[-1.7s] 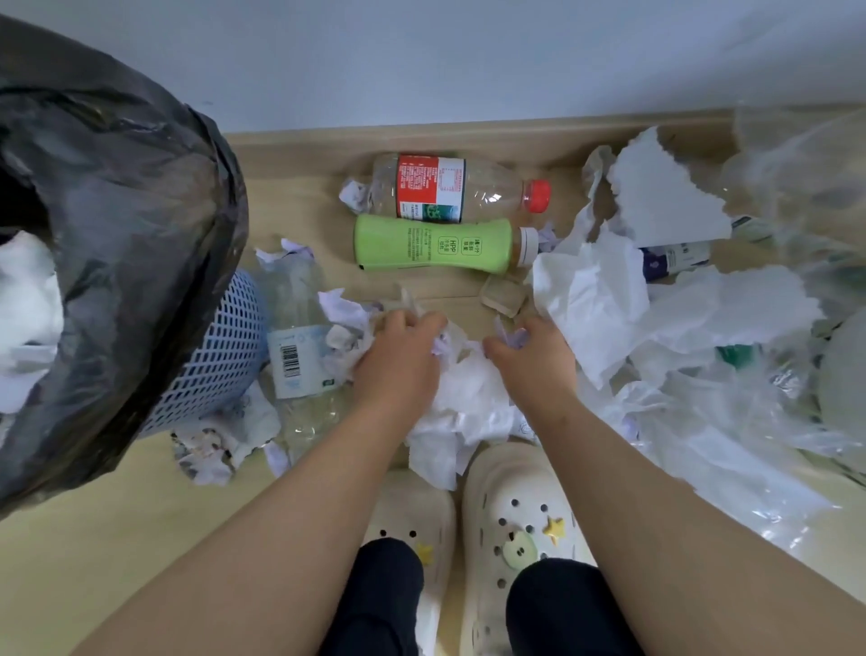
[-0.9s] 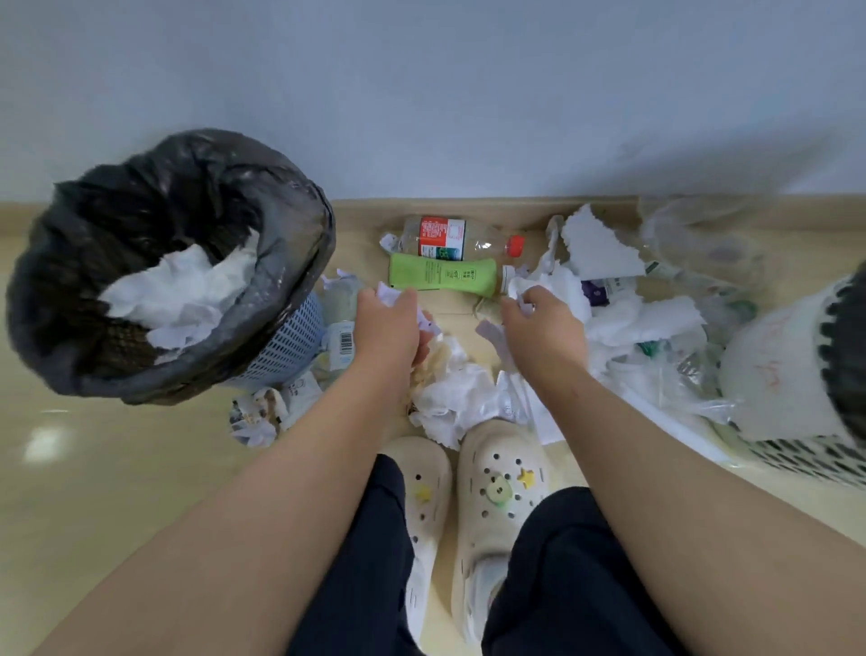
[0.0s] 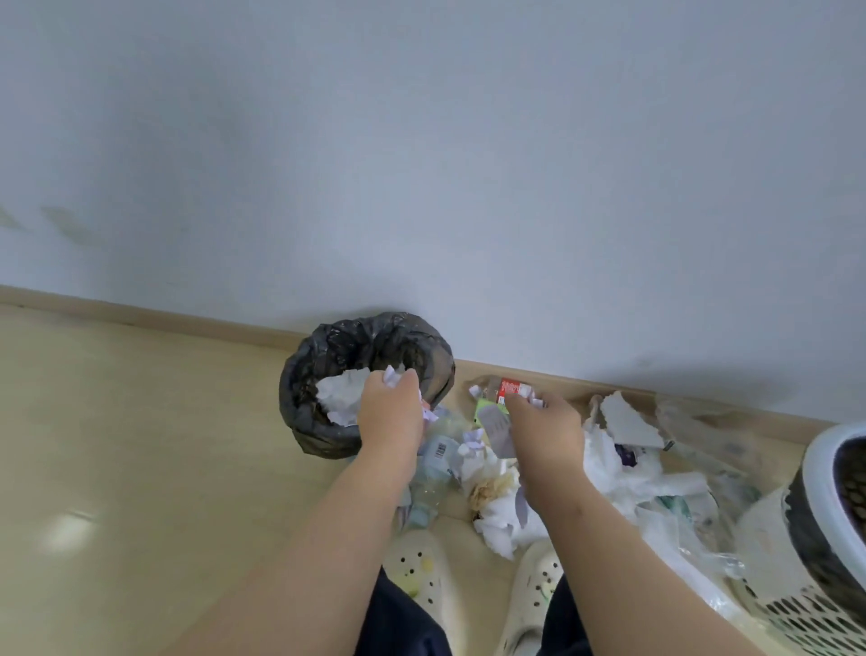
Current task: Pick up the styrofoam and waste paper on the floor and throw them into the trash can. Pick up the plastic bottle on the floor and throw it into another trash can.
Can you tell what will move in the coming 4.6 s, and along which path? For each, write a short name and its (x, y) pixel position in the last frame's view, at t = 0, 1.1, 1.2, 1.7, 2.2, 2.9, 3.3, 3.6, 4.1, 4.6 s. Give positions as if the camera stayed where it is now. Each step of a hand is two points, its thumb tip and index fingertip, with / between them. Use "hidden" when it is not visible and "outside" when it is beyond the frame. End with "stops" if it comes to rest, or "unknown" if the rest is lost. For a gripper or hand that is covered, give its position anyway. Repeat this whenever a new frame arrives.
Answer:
handful of crumpled pale purple paper: (395, 379) (296, 286) (295, 285) (361, 350) (355, 370) stops
handful of torn printed paper scraps: (503, 421) (439, 304) (435, 299) (337, 413) stops
clear bottle with pale blue label: (436, 467) (436, 467) (436, 467) (436, 467) (436, 467) (436, 467) (436, 467) (436, 467) (442, 453) (444, 450)
green bottle with white cap: (487, 410) (487, 410) (487, 410) (487, 410) (487, 410) (487, 410) (487, 410) (487, 410) (510, 414) (499, 438)
left hand: (405, 377)/(397, 367) (290, 251)/(297, 276) (288, 252)/(294, 276) (354, 315)/(335, 320) (393, 345)/(396, 350) (511, 423)/(511, 429) (459, 451)/(470, 457) (452, 463)/(436, 440) (461, 466)/(431, 430) (462, 467)/(425, 433)
right hand: (515, 400)/(525, 419) (408, 264)/(430, 254) (410, 257)/(428, 251) (401, 299)/(411, 308) (438, 330)/(445, 337) (588, 454)/(592, 458) (514, 445)/(513, 451) (531, 447)/(525, 441) (543, 445)/(540, 416) (524, 470)/(535, 454)

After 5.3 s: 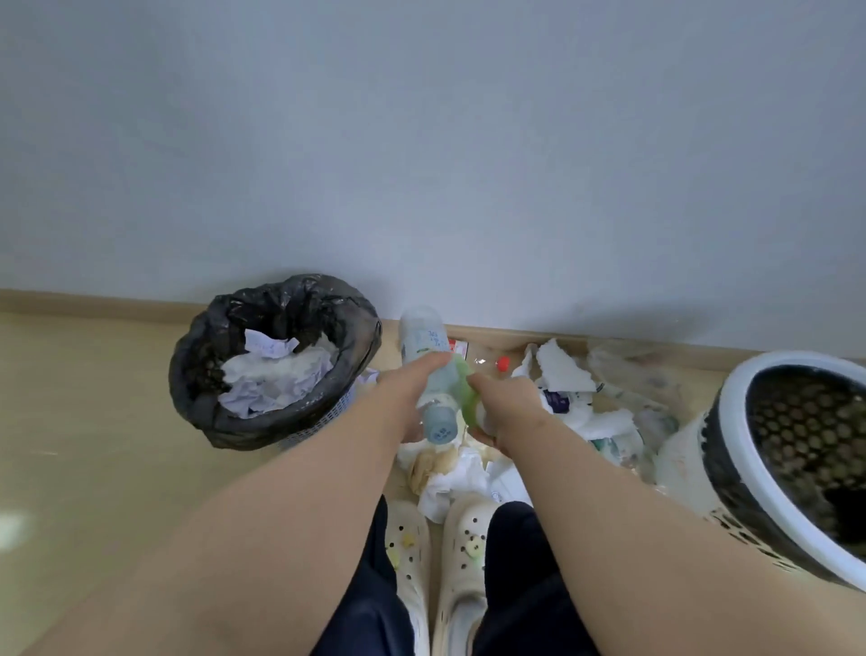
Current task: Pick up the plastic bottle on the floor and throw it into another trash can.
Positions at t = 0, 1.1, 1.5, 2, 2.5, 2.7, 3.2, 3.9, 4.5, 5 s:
clear bottle with pale blue label: (430, 368) (784, 465) (801, 460) (832, 479) (820, 477) (783, 502) (715, 517) (704, 559) stops
green bottle with white cap: (464, 388) outside outside outside outside (847, 540) (789, 575) (757, 608) stops
translucent plastic bag: hidden hidden outside outside outside outside outside outside outside (711, 523)
left hand: (461, 349)/(429, 375) (835, 513)/(770, 489) (798, 479)/(744, 435) (819, 481)/(791, 422) (820, 482)/(851, 449) (783, 492)/(808, 478) (705, 513)/(721, 508) (712, 501)/(742, 506) (671, 476)/(686, 474) (600, 474)/(602, 476)
right hand: (465, 380)/(476, 387) outside outside outside outside (860, 538)/outside (799, 589)/(811, 573) (790, 596)/(776, 596) (780, 570)/(771, 565) (708, 545)/(718, 540)

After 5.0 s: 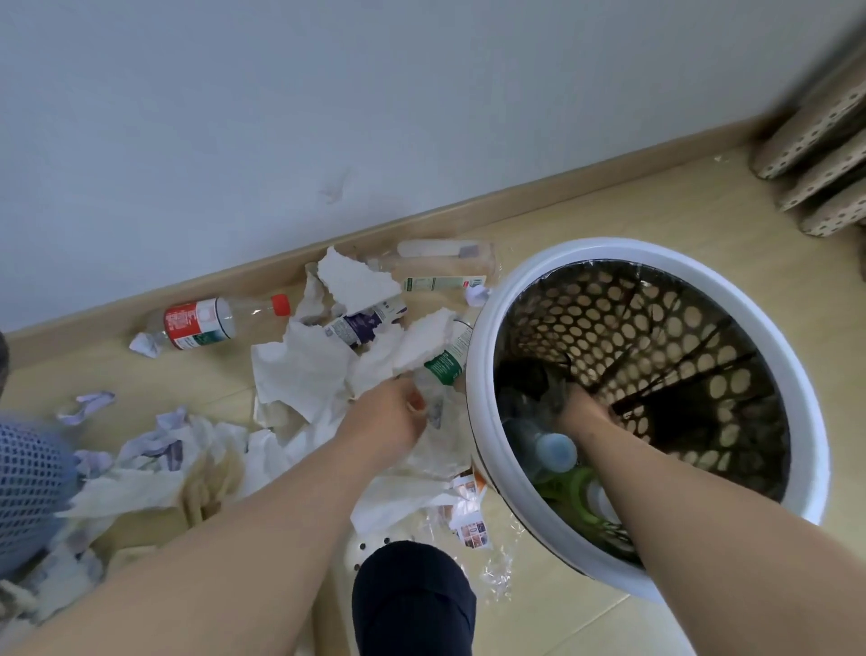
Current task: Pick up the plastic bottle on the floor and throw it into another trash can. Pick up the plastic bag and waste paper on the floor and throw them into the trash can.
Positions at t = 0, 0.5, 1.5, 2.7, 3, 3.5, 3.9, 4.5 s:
translucent plastic bag: (544, 400) (619, 415) outside outside stops
crinkled clear plastic wrap: (487, 548) (487, 548) (487, 548) (487, 548) (487, 548) (463, 548) (425, 459) (362, 426)
small printed snack wrapper: (468, 511) hidden hidden hidden hidden (474, 504) (466, 485) (466, 485)
left hand: (412, 407)/(420, 404) (381, 406)/(407, 377) outside (316, 563)/(345, 550) (357, 506)/(383, 484) (414, 494)/(399, 456) (337, 449)/(346, 449) (364, 432)/(343, 395)
right hand: (554, 412)/(564, 398) (661, 327)/(627, 343) outside (473, 572)/(474, 587) (469, 526)/(486, 455) (442, 525)/(484, 477) (418, 485)/(420, 445) (390, 374)/(372, 380)

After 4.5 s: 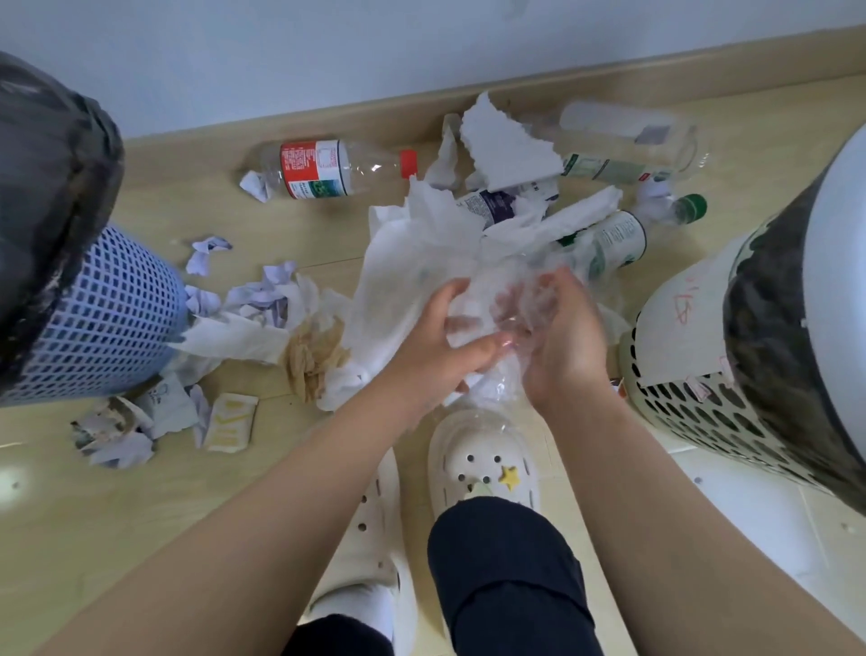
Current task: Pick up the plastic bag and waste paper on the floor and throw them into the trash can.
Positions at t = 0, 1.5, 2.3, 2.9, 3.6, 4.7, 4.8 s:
crinkled clear plastic wrap: (514, 325) (321, 340) outside outside outside stops
bunch of white tissue sheets: hidden (463, 293) (463, 293) (463, 293) (463, 293) (294, 309) (286, 297)
left hand: (514, 333)/(487, 283) (333, 316)/(319, 287) outside outside (339, 291)/(333, 247) (207, 312)/(190, 271) (211, 299)/(176, 246)
right hand: (554, 268)/(527, 271) (347, 332)/(347, 309) outside (212, 274)/(200, 266) (447, 309)/(447, 288) (482, 306)/(525, 270) (467, 306)/(508, 253)

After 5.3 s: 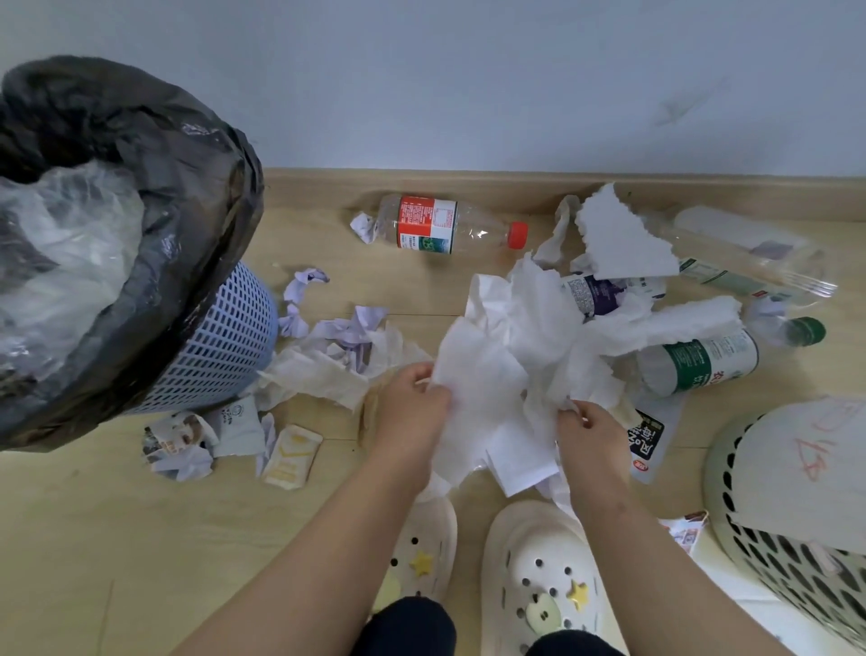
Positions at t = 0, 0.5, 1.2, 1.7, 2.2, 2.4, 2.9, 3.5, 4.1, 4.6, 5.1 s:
bunch of white tissue sheets: (474, 388) (427, 349) (413, 304) (398, 383) (419, 360) (409, 356) (393, 335) (428, 382) (413, 384) (409, 328) hidden
folded white paper sheet: (521, 456) (521, 456) (521, 456) (521, 456) (521, 456) (521, 456) (521, 456) (521, 456) (504, 437) (597, 375) hidden
left hand: (441, 388)/(446, 360) (387, 358)/(388, 326) (403, 299)/(391, 276) (375, 368)/(359, 346) (409, 358)/(400, 337) (398, 361)/(384, 340) (383, 330)/(377, 318) (426, 390)/(417, 359) (405, 390)/(392, 360) (385, 339)/(360, 295) unknown
right hand: (568, 408)/(553, 403) (520, 303)/(526, 307) (521, 330)/(534, 331) (516, 349)/(516, 314) (511, 379)/(528, 339) (517, 380)/(519, 394) (573, 272)/(581, 276) (503, 389)/(489, 371) (531, 417)/(525, 392) (620, 324)/(611, 313) unknown

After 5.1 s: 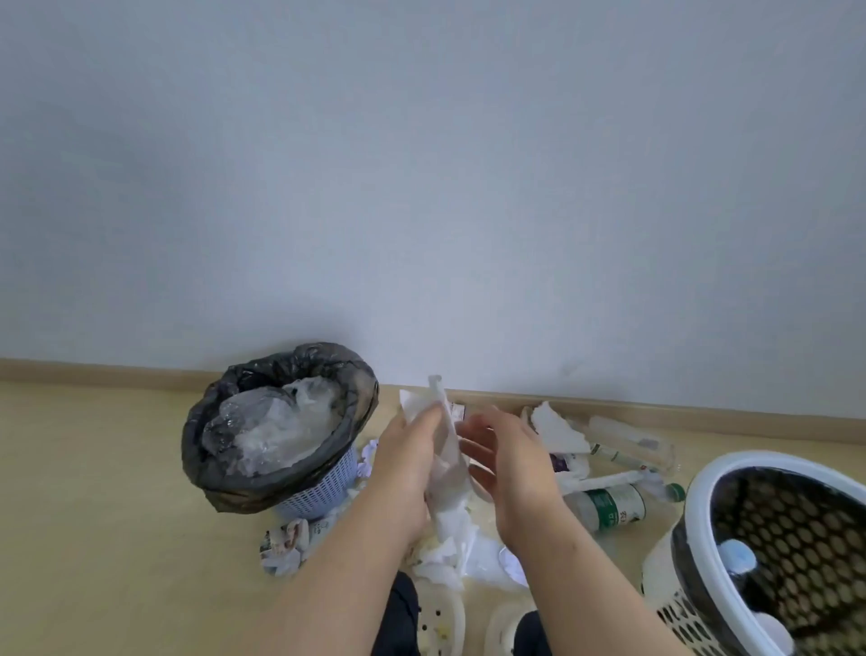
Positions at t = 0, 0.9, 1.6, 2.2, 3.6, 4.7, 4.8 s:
blue trash can with black liner: (284, 430) (284, 430) (284, 430) (284, 430) (273, 417) (255, 398) (255, 398)
bunch of white tissue sheets: (440, 446) (299, 431) (289, 407) (276, 410) (277, 393) stops
left hand: (439, 404)/(447, 421) (302, 432)/(289, 423) (296, 442)/(307, 429) (324, 417)/(325, 405) (342, 466)/(328, 436) (365, 468)/(382, 448) (368, 475)/(383, 460)
right hand: (480, 416)/(460, 426) (332, 416)/(326, 403) (340, 426)/(336, 414) (371, 433)/(365, 421) (410, 477)/(404, 472) (416, 473)/(415, 452) (408, 474)/(404, 447)

